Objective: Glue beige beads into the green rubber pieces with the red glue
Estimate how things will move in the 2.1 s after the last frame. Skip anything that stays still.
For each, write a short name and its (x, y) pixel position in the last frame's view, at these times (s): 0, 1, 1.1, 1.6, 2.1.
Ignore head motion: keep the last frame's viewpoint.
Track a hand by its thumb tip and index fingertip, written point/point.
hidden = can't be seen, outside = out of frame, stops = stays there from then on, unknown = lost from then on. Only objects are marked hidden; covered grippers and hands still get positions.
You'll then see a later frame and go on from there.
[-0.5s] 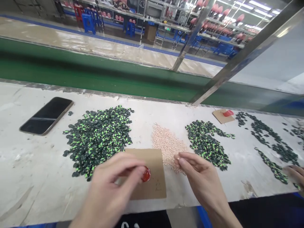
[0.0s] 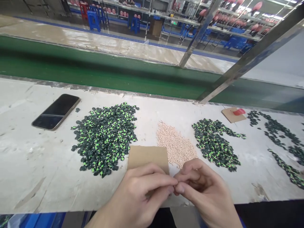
green and black rubber piece: hidden (145, 178) (141, 174) (140, 172) (143, 178)
small beige bead: (180, 164) (167, 184) (163, 180) (157, 177) (164, 180)
left hand: (168, 183)/(180, 188) (150, 181)/(157, 184) (141, 175)/(150, 171) (137, 174)/(143, 172) (141, 179)/(147, 176)
right hand: (174, 183)/(183, 177) (166, 182)/(166, 189) (166, 180)/(164, 186) (159, 178)/(155, 181) (163, 179)/(162, 186)

